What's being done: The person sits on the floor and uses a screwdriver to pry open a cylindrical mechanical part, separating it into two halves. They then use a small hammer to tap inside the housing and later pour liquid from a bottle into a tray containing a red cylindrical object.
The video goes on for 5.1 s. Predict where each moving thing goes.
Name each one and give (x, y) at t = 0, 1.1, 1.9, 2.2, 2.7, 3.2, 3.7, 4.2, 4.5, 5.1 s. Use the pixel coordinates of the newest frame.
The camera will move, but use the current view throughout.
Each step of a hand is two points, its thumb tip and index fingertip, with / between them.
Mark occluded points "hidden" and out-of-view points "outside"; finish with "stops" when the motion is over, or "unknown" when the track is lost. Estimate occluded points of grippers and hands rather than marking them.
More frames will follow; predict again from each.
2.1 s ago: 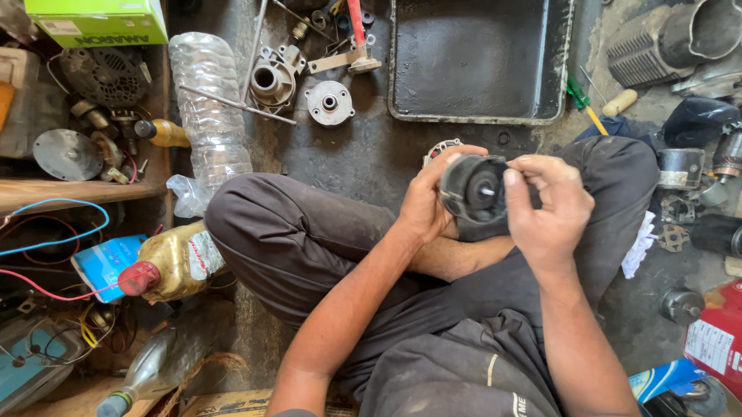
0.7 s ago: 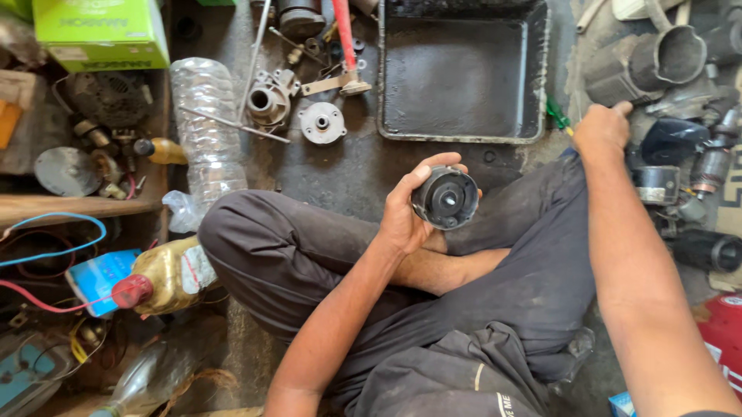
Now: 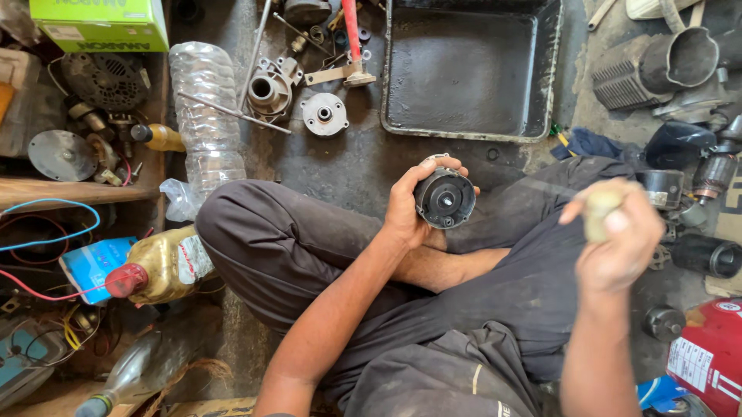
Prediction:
black round motor cover: (445, 199) (452, 204) (451, 207) (438, 192) (441, 194) (445, 196) (450, 200) (435, 187) (372, 152) (363, 153)
screwdriver with cream handle: (601, 214) (520, 217) (512, 245) (536, 253) (515, 245) (488, 258) (472, 253) (564, 196) (589, 128) (586, 145)
left hand: (430, 161)/(455, 165) (437, 166)/(464, 167) (439, 174)/(459, 168) (415, 159)/(439, 160) (418, 158)/(439, 158) (424, 161)/(446, 160) (431, 163)/(452, 163) (408, 154)/(438, 153) (334, 130)/(365, 127) (347, 138)/(352, 138)
right hand: (617, 211)/(584, 204) (522, 222)/(514, 200) (506, 248)/(507, 225) (544, 258)/(533, 228) (512, 249)/(510, 229) (485, 266)/(480, 239) (466, 261)/(466, 238) (571, 193)/(558, 185) (574, 125)/(595, 122) (463, 207)/(479, 148)

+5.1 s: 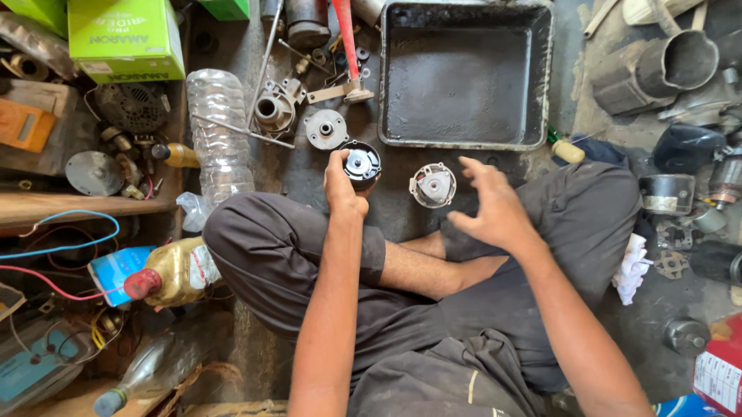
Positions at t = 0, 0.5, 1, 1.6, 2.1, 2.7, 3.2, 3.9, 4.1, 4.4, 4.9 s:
black round motor cover: (359, 163) (375, 175) (372, 165) (368, 172) stops
red cylindrical motor with silver housing: (432, 185) (442, 186) (450, 182) (433, 183) (436, 179) (442, 177) (441, 175) (445, 173) stops
screwdriver with cream handle: (568, 151) (568, 151) (568, 151) (555, 153) (526, 175) (512, 188) (544, 167) (512, 178) (511, 178) (509, 177) (513, 166)
left hand: (343, 150)/(349, 150) (366, 163)/(353, 155) (370, 160)/(340, 148) (451, 199)/(424, 153) (441, 203)/(436, 151) (459, 203)/(428, 153) (449, 203)/(436, 146) stops
right hand: (452, 214)/(464, 156) (436, 205)/(444, 157) (434, 209)/(464, 153) (546, 145)/(564, 126) (528, 168)/(518, 167) (498, 175)/(496, 159) (530, 170)/(519, 163) (493, 166)/(488, 163) (493, 166)/(486, 163) (491, 166)/(485, 163) (494, 160)/(484, 161)

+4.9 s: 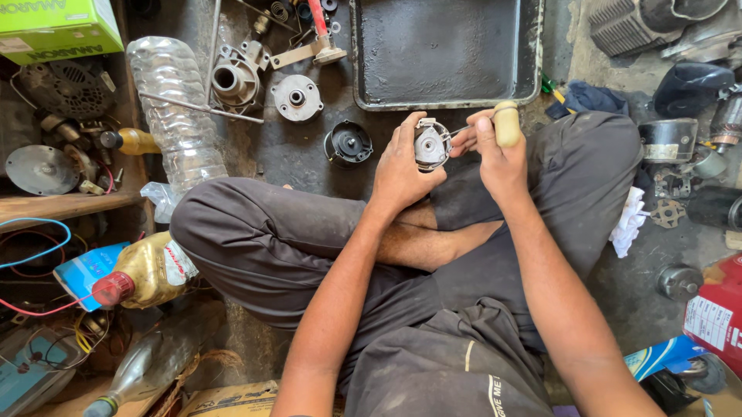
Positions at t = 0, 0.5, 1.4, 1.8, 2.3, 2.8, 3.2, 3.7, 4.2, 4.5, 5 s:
red cylindrical motor with silver housing: (430, 145) (432, 145) (432, 145) (431, 145) (433, 145) (433, 146) (427, 165) (426, 166) (400, 154) (395, 140) (426, 156)
screwdriver with cream handle: (506, 125) (510, 120) (502, 132) (496, 137) (497, 129) (519, 122) (586, 111) (583, 108) (585, 118) (534, 118) (485, 135)
left hand: (437, 167)/(420, 111) (439, 167)/(421, 111) (440, 167)/(422, 111) (440, 167)/(421, 110) (440, 170)/(423, 111) (433, 168)/(419, 107) (423, 185)/(421, 138) (409, 170)/(418, 140) (404, 180)/(396, 125) (396, 171)/(383, 105) (428, 178)/(419, 119)
right hand: (484, 119)/(473, 121) (489, 117)/(475, 119) (481, 124)/(471, 125) (474, 129)/(466, 128) (476, 124)/(467, 127) (500, 114)/(489, 118) (567, 104)/(548, 107) (557, 102)/(538, 107) (561, 105)/(546, 107) (506, 112)/(500, 113) (468, 130)/(471, 124)

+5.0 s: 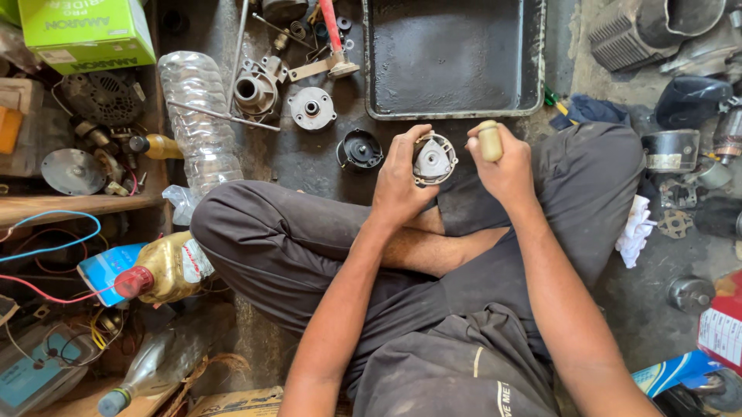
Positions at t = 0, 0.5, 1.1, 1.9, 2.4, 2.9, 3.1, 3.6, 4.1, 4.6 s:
red cylindrical motor with silver housing: (432, 160) (433, 162) (434, 163) (433, 162) (434, 163) (433, 166) (432, 166) (430, 168) (333, 181) (441, 95)
screwdriver with cream handle: (489, 141) (510, 157) (505, 139) (515, 136) (533, 130) (601, 83) (594, 63) (582, 61) (585, 42) (585, 42)
black rectangular tray: (453, 52) (453, 52) (453, 52) (453, 52) (453, 52) (453, 52) (453, 52) (453, 52) (457, 59) (439, 97)
left hand: (435, 181)/(426, 125) (430, 179)/(426, 132) (432, 176)/(424, 130) (430, 176)/(425, 129) (427, 178)/(426, 131) (428, 184)/(427, 134) (428, 185)/(426, 135) (433, 187)/(427, 133) (361, 198)/(309, 136) (435, 126)/(435, 57)
right hand: (473, 137)/(475, 131) (480, 146)/(481, 142) (471, 138)/(467, 134) (483, 133)/(480, 131) (497, 130)/(492, 127) (604, 81)/(615, 73) (585, 60)/(597, 51) (546, 85)/(547, 75) (434, 139)/(430, 125) (509, 149)/(500, 128)

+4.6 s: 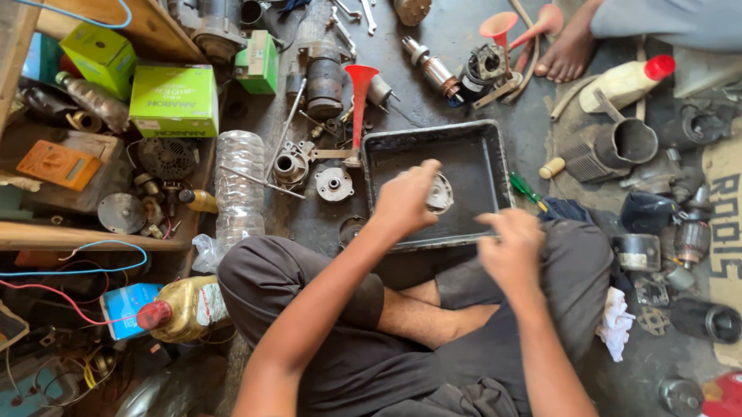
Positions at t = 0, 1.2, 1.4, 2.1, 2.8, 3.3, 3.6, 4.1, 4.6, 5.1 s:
red cylindrical motor with silver housing: (437, 193) (416, 222) stops
yellowish plastic oil bottle: (190, 308) (190, 308) (190, 308) (163, 335) (416, 196) (393, 204) (398, 214) (397, 214) (395, 215) (404, 208)
red bottle cap: (153, 315) (153, 315) (153, 315) (128, 349) (468, 195) (463, 214) (450, 217) (457, 215) (456, 219) (539, 190)
left hand: (432, 216)/(434, 167) (349, 184)/(341, 195) (255, 262)/(252, 264) (184, 320)/(126, 354) (433, 214)/(432, 170) (419, 228)/(420, 188) (421, 234)/(419, 191) (420, 235)/(417, 190) (418, 235)/(415, 190) (415, 234)/(404, 188)

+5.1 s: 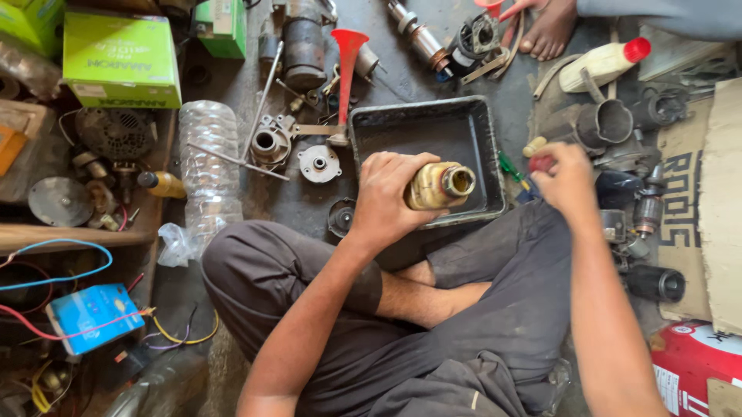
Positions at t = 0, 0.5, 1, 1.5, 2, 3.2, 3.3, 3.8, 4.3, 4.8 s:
yellowish plastic oil bottle: (427, 185) (420, 141) (387, 140) (378, 138) (374, 141) (380, 135) (382, 134) (382, 131) (382, 129) (418, 128)
red bottle cap: (541, 166) (525, 166) stops
left hand: (442, 214)/(434, 164) (429, 173)/(426, 105) (410, 166)/(426, 121) (396, 167)/(419, 126) (392, 171)/(416, 133) (393, 167)/(424, 128) (394, 167)/(425, 128) (398, 162)/(429, 124) (399, 156)/(433, 120) (424, 158)/(453, 107)
right hand: (530, 168)/(533, 146) (530, 180)/(539, 162) (542, 192)/(552, 179) (539, 192)/(548, 181) (536, 193)/(544, 182) (533, 193)/(540, 185) stops

